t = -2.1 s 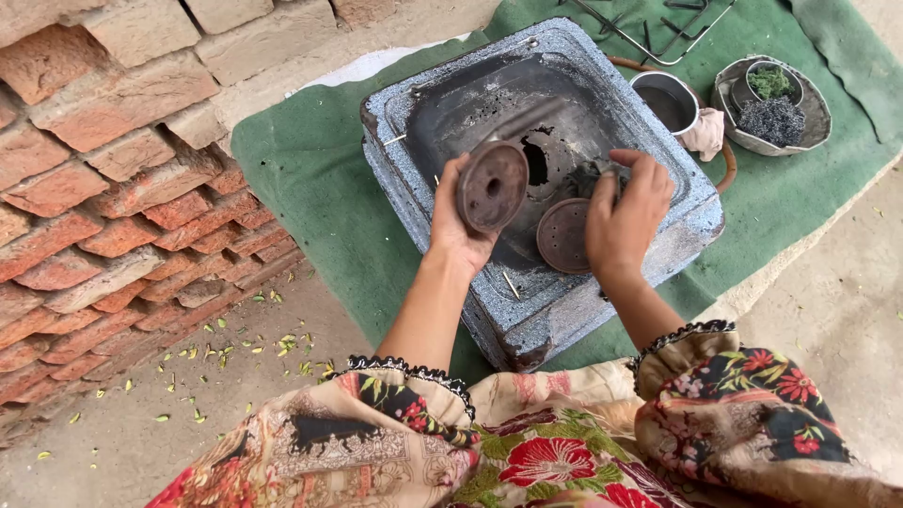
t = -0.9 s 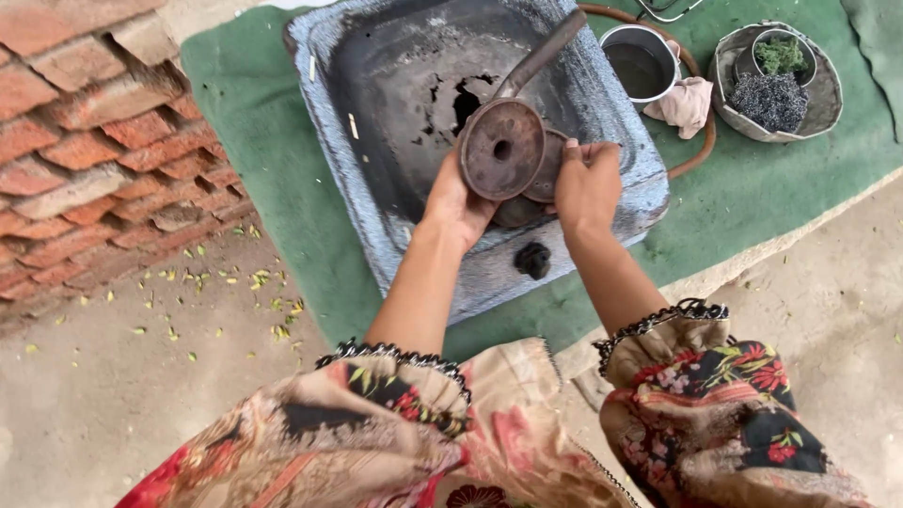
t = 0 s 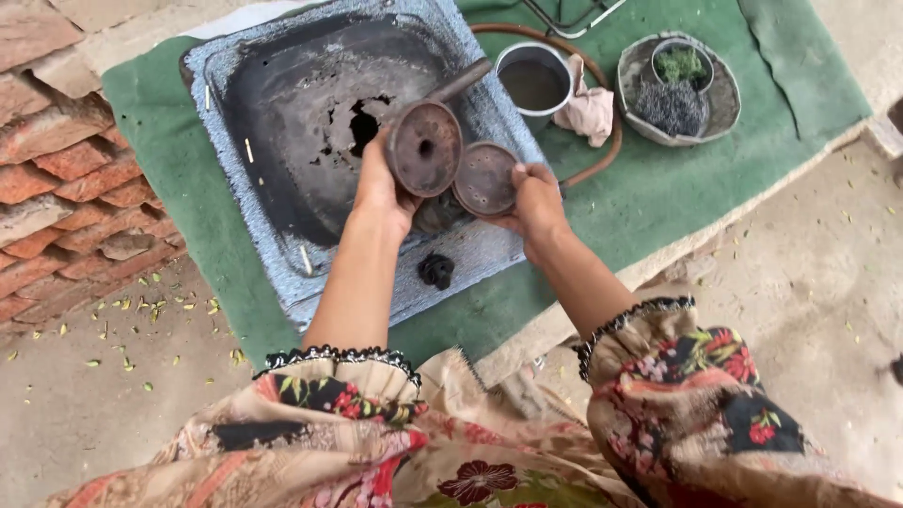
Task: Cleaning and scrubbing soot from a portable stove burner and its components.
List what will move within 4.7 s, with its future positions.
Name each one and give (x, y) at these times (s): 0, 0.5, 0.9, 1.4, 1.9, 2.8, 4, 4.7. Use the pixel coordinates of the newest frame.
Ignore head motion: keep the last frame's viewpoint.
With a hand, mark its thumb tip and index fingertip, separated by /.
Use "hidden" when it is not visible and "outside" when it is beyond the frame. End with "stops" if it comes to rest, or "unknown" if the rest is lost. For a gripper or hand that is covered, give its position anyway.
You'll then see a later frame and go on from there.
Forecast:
rusty burner base with tube: (429, 140) (506, 121) (536, 149) (514, 132) (475, 125) (580, 116) stops
round metal burner cap: (487, 179) (541, 184) (540, 199) (531, 194) (533, 195) (444, 159) (534, 150) (522, 158)
dark grey rag: (442, 213) (442, 213) (442, 213) (442, 213) (442, 213) (495, 218) (622, 122) (627, 89)
green scouring pad: (680, 65) (680, 65) (680, 65) (680, 65) (680, 65) (680, 65) (680, 65) (703, 89)
left hand: (383, 123)/(417, 125) (463, 120)/(490, 127) (508, 134)/(517, 151) (497, 122)/(483, 137) (504, 118)/(511, 130) (443, 127)/(440, 129) (556, 122)/(540, 130) (531, 132)/(521, 137)
right hand: (516, 167)/(504, 169) (571, 175)/(566, 174) (556, 176)/(557, 183) (548, 184)/(556, 182) (553, 180)/(557, 181) (476, 252)/(487, 185) (572, 111)/(558, 113) (586, 145)/(592, 138)

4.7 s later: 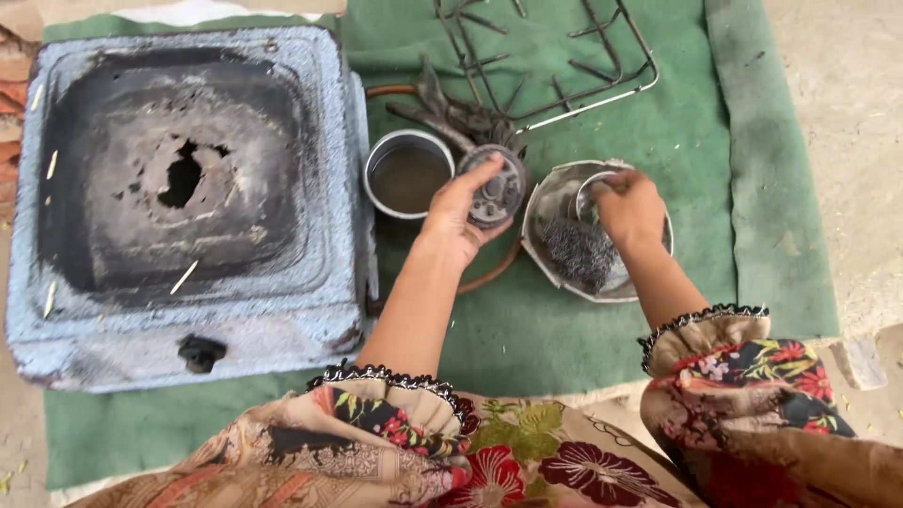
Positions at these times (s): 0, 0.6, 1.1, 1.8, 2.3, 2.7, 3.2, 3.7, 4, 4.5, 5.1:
round metal burner cap: (491, 186) (538, 200) (558, 213) (579, 202) (579, 204) (585, 188) (576, 202) (597, 213) (565, 184) (544, 228) (543, 232)
green scouring pad: (614, 195) (622, 197) (598, 178) (618, 187) (623, 166) (636, 177) (627, 193) (642, 175) (623, 192) (548, 217) (557, 227)
left hand: (496, 161)/(495, 162) (546, 186)/(541, 185) (566, 189)/(544, 183) (585, 187)/(566, 184) (579, 188)/(574, 196) (562, 180)/(552, 191) (549, 184)/(544, 182) (584, 177)/(573, 187) (529, 164)/(535, 172) (524, 156)/(570, 157) (530, 172)/(571, 168)
right hand: (595, 189)/(612, 182) (608, 206)/(631, 191) (582, 165)/(582, 182) (619, 171)/(596, 187) (606, 169)/(609, 167) (614, 174)/(634, 177) (612, 182)/(598, 189) (630, 170)/(604, 186) (602, 187)/(626, 172) (563, 232)/(544, 191) (562, 231)/(571, 195)

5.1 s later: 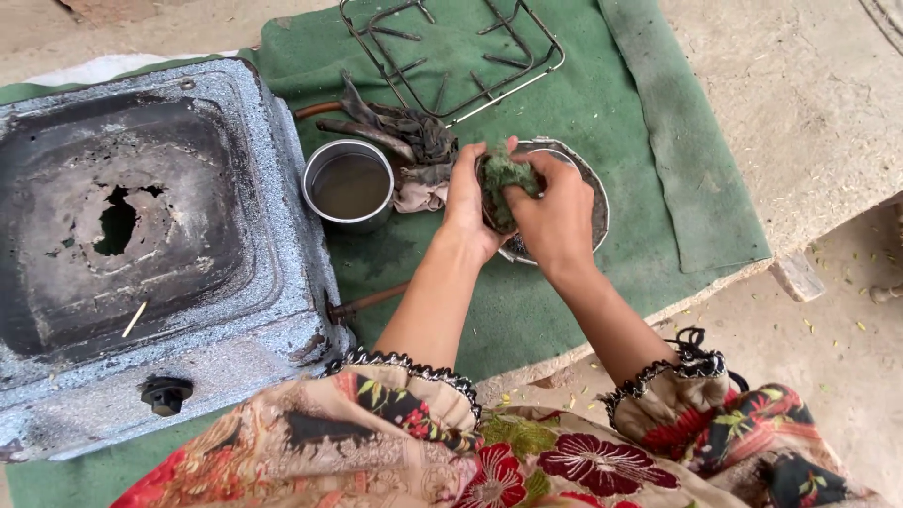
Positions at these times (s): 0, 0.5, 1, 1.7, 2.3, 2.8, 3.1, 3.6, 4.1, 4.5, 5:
round metal burner cap: (498, 200) (505, 196) (518, 202) (513, 190) (506, 172) (534, 180) (538, 177) (540, 179) (537, 179) (547, 187) (538, 190)
green scouring pad: (506, 178) (549, 174) (530, 175) (525, 180) (522, 179) (561, 177) (574, 173) (577, 175) (576, 179) (589, 193) (567, 177)
left hand: (480, 144)/(517, 138) (479, 144)/(506, 166) (500, 166)/(501, 168) (492, 163)/(502, 163) (489, 165)/(498, 161) (513, 158)/(517, 151) (540, 173)/(527, 153) (541, 184)/(532, 162) (548, 180)/(532, 154) (537, 192)/(516, 172) (530, 207)/(525, 184)
right hand: (513, 190)/(518, 156) (551, 179)/(558, 166) (530, 182)/(536, 165) (526, 196)/(532, 172) (521, 194)/(531, 172) (578, 165)/(564, 166) (579, 159)/(561, 140) (575, 172)/(559, 154) (577, 171)/(572, 165) (592, 176)/(574, 170) (565, 170)/(556, 158)

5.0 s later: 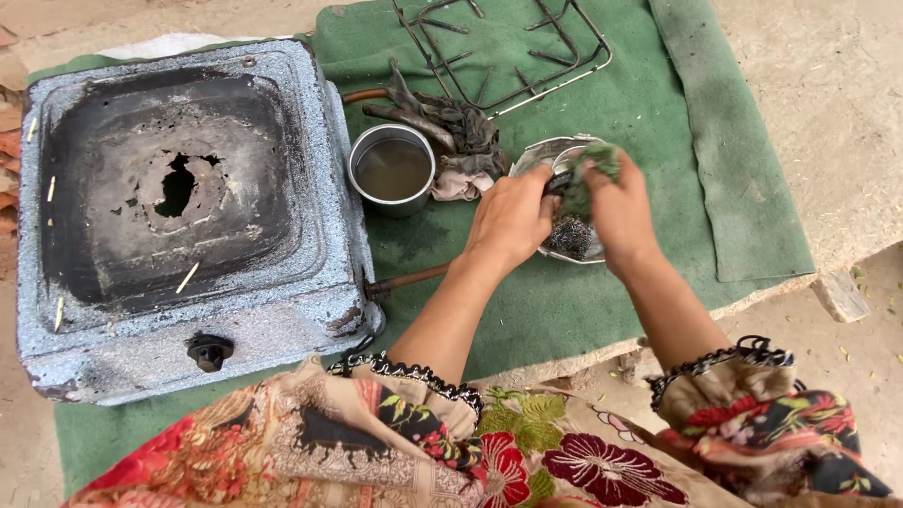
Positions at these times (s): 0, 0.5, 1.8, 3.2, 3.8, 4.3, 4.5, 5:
round metal burner cap: (560, 185) (553, 192) (569, 174) (534, 189) (548, 189) (542, 190) (547, 196) (526, 187)
green scouring pad: (590, 174) (576, 168) (610, 175) (549, 151) (577, 191) (573, 193) (580, 164) (549, 141)
left hand: (551, 201)/(548, 178) (543, 203)/(547, 179) (564, 186)/(559, 160) (538, 200)/(538, 178) (553, 205)/(544, 175) (543, 194)/(528, 171) (537, 221)/(529, 206) (532, 199)/(528, 181)
right hand: (588, 167)/(580, 155) (574, 169)/(579, 155) (616, 152)/(604, 150) (541, 155)/(558, 138) (584, 163)/(562, 162) (581, 178)/(550, 174) (566, 148)/(572, 151) (531, 135)/(552, 139)

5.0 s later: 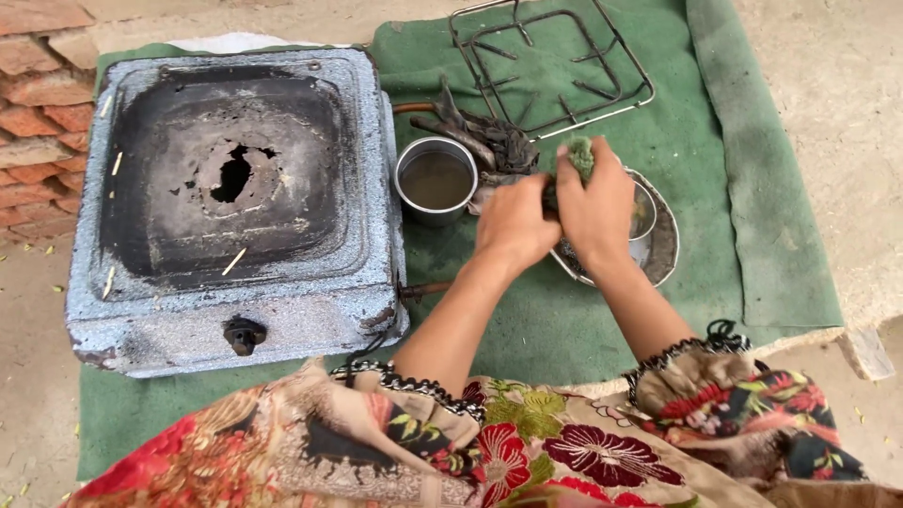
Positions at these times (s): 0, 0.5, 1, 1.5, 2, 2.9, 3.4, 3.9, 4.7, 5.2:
round metal burner cap: (552, 200) (554, 193) (551, 204) (544, 203) (555, 209) (514, 194) (539, 212) (527, 213) (514, 230) (507, 224)
green scouring pad: (578, 159) (593, 156) (573, 169) (568, 166) (585, 167) (537, 193) (558, 194) (550, 197) (512, 202) (507, 199)
left hand: (556, 213)/(554, 195) (547, 216)/(550, 177) (549, 230)/(541, 211) (539, 222)/(540, 204) (554, 229)/(546, 212) (514, 180)/(529, 180) (532, 190)/(528, 189) (516, 189)/(516, 195) (489, 177)/(533, 198) (493, 164)/(536, 165)
right hand: (563, 151)/(581, 158) (581, 154)/(581, 149) (555, 165)/(574, 166) (555, 161)/(565, 159) (564, 158)/(578, 162) (537, 219)/(540, 170) (561, 196)/(565, 172) (559, 202)/(563, 177) (520, 224)/(512, 184) (512, 224)/(500, 187)

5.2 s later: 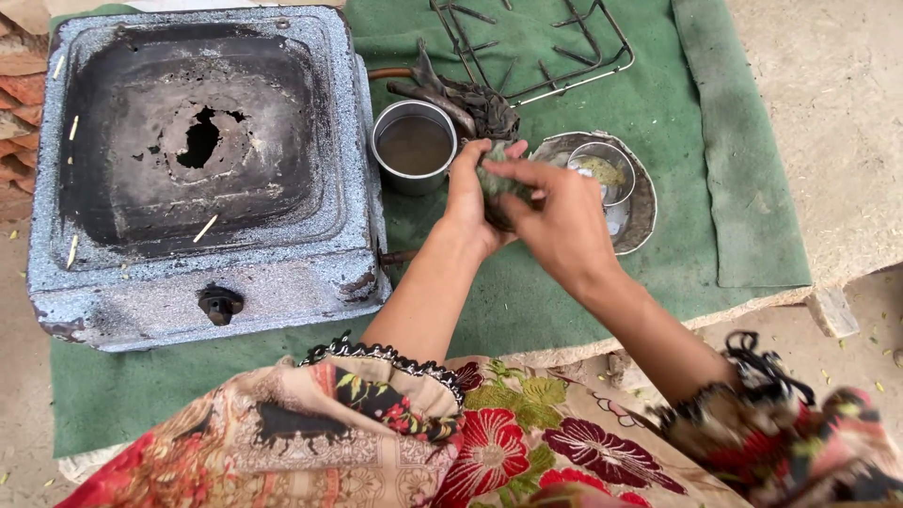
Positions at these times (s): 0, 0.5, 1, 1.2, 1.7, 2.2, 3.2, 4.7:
round metal burner cap: (498, 202) (508, 202) (494, 201) (502, 208) (492, 206) (481, 193) (465, 190) (477, 204)
green scouring pad: (499, 174) (516, 169) (505, 195) (507, 176) (508, 195) (491, 200) (473, 196) (488, 182)
left hand: (484, 139)/(528, 141) (489, 146)/(526, 153) (475, 150)/(514, 145) (477, 156)/(520, 169) (475, 157)/(512, 154) (468, 153)/(501, 154) (454, 151)/(491, 145) (456, 157)/(496, 150)
right hand: (505, 200)/(492, 161) (530, 177)/(517, 148) (529, 217)/(505, 182) (527, 186)/(508, 152) (528, 211)/(508, 179) (506, 213)/(481, 179) (494, 216)/(474, 177) (506, 196)/(484, 162)

